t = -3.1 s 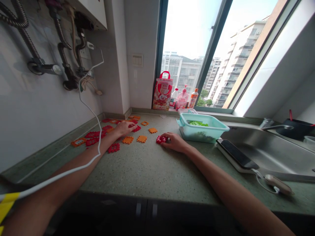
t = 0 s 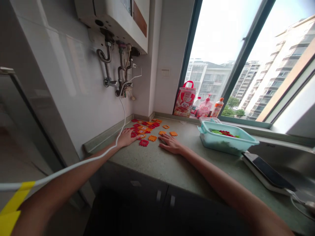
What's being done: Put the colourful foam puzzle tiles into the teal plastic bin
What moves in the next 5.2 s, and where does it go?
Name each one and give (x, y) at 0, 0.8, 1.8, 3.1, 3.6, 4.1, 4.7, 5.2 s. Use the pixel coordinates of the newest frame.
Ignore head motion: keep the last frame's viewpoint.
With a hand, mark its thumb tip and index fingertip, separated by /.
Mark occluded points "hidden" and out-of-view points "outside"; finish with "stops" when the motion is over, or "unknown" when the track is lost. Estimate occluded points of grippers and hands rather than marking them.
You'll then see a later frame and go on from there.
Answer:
bunch of red foam tiles: hidden hidden (162, 142) (160, 140) (159, 148) (162, 147) (172, 145) (200, 122)
red foam tile: hidden hidden hidden (144, 134) (155, 137) stops
right hand: (160, 145)/(158, 137) (144, 143)/(142, 143) (173, 145)/(170, 143) (164, 144)/(163, 142) (161, 151)/(158, 147) (164, 153)/(162, 148) (174, 151)/(172, 145) (201, 128)/(198, 121)

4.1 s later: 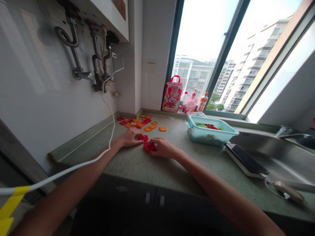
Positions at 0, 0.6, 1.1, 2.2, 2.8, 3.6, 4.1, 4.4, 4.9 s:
bunch of red foam tiles: (149, 147) (160, 143) (186, 117) (209, 125) hidden hidden hidden hidden hidden
red foam tile: (144, 138) (142, 137) (142, 137) (160, 140) (162, 139) hidden hidden hidden hidden
left hand: (144, 142)/(144, 140) (143, 142)/(141, 137) (143, 141)/(142, 136) (161, 144)/(160, 140) (162, 141)/(162, 138) (184, 118)/(183, 116) (123, 124)/(122, 121) (122, 124)/(121, 123) (121, 126)/(118, 125)
right hand: (151, 152)/(149, 148) (162, 149)/(159, 143) (187, 123)/(185, 117) (175, 142)/(176, 138) (197, 121)/(196, 117) (172, 141)/(170, 140) (169, 140)/(167, 140) (168, 139)/(166, 139) (166, 136)/(162, 132)

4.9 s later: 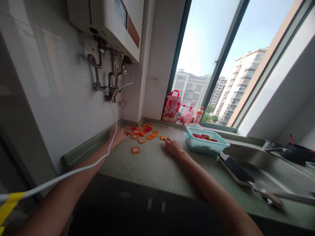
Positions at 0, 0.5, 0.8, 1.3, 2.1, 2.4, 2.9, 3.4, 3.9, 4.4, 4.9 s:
stack of red foam tiles: hidden hidden (133, 129) (130, 132) (126, 134) (127, 131) (132, 136) (142, 144) (154, 154) stops
red foam tiles: hidden hidden hidden (150, 130) (146, 131) (149, 130) (164, 130) (171, 143) (168, 148) (169, 145) (163, 144)
left hand: (125, 133)/(122, 132) (129, 129)/(132, 128) (131, 132)/(133, 130) (131, 134)/(131, 130) (124, 139)/(127, 135) (126, 137)/(129, 133) (130, 142)/(132, 137) unknown
right hand: (167, 144)/(163, 140) (150, 128)/(147, 128) (150, 130)/(149, 129) (153, 132)/(150, 129) (145, 132)/(146, 131) (148, 133)/(149, 131) (161, 133)/(162, 129) (171, 145)/(169, 139) (169, 144)/(170, 142) (168, 146)/(168, 142) (161, 148)/(159, 143)

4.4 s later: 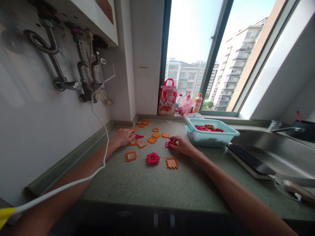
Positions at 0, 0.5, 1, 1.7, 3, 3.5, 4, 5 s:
stack of red foam tiles: (153, 159) (153, 159) (153, 159) (154, 158) (203, 127) (203, 127) hidden hidden
red foam tiles: (170, 144) (162, 145) hidden hidden hidden hidden hidden hidden
orange foam tile: (165, 136) (165, 136) (165, 136) (165, 136) (165, 136) (165, 136) (171, 142) (163, 139)
orange foam tile with white centre: (131, 156) (131, 156) (131, 156) (131, 156) (131, 156) (131, 156) (134, 158) (143, 152)
left hand: (135, 136)/(135, 133) (139, 138)/(138, 136) (145, 136)/(145, 135) (147, 138)/(147, 140) (140, 134)/(139, 133) (138, 140)/(138, 133) (142, 161)/(141, 143) (142, 141)/(144, 140)
right hand: (169, 145)/(168, 141) (160, 150)/(158, 144) (154, 153)/(152, 145) (151, 170)/(148, 150) (204, 119)/(206, 117) (166, 143)/(165, 136) (174, 147)/(175, 146) (160, 140)/(161, 139)

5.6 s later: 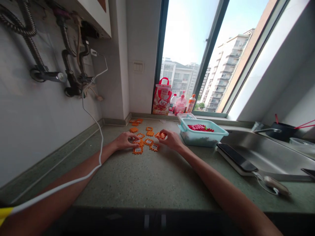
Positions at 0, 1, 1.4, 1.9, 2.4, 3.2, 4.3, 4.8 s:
orange foam tile: (161, 136) (200, 115) (202, 120) (206, 127) hidden hidden hidden hidden
orange foam tile with white centre: (138, 149) (138, 149) (138, 149) (136, 153) (140, 160) (138, 150) (199, 120) hidden
orange foam tiles: hidden (149, 142) (149, 142) (152, 143) (152, 148) (197, 113) hidden hidden
left hand: (139, 145)/(138, 140) (139, 143)/(140, 139) (139, 143)/(139, 138) (135, 158)/(139, 151) (140, 162)/(147, 156) (140, 153)/(138, 148) (181, 127)/(178, 121) (176, 115)/(173, 115)
right hand: (158, 139)/(159, 136) (196, 118)/(199, 112) (203, 122)/(206, 120) (153, 148)/(153, 145) (156, 150)/(150, 144) (195, 119)/(198, 115) (162, 144)/(158, 142) (163, 147)/(161, 147)

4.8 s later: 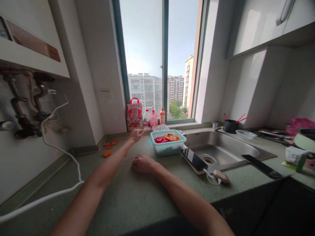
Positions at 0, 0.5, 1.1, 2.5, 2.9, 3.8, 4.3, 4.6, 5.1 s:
bunch of orange foam tiles: hidden (122, 152) (122, 154) (130, 167) (131, 166) (130, 168) (164, 133) (168, 137) (165, 139)
left hand: (145, 132)/(144, 133) (116, 148)/(115, 143) (121, 155)/(120, 149) (127, 187)/(131, 164) (126, 189)/(131, 164) (118, 160)/(120, 162) (119, 159)/(122, 161) (118, 160)/(121, 162) (119, 163)/(122, 164)
right hand: (134, 167)/(133, 167) (126, 171)/(129, 155) (121, 159)/(124, 152) (134, 173)/(132, 168) (135, 174)/(135, 169) (134, 174)/(132, 168) (163, 138)/(165, 133) (170, 138)/(172, 140) (134, 168)/(129, 162)

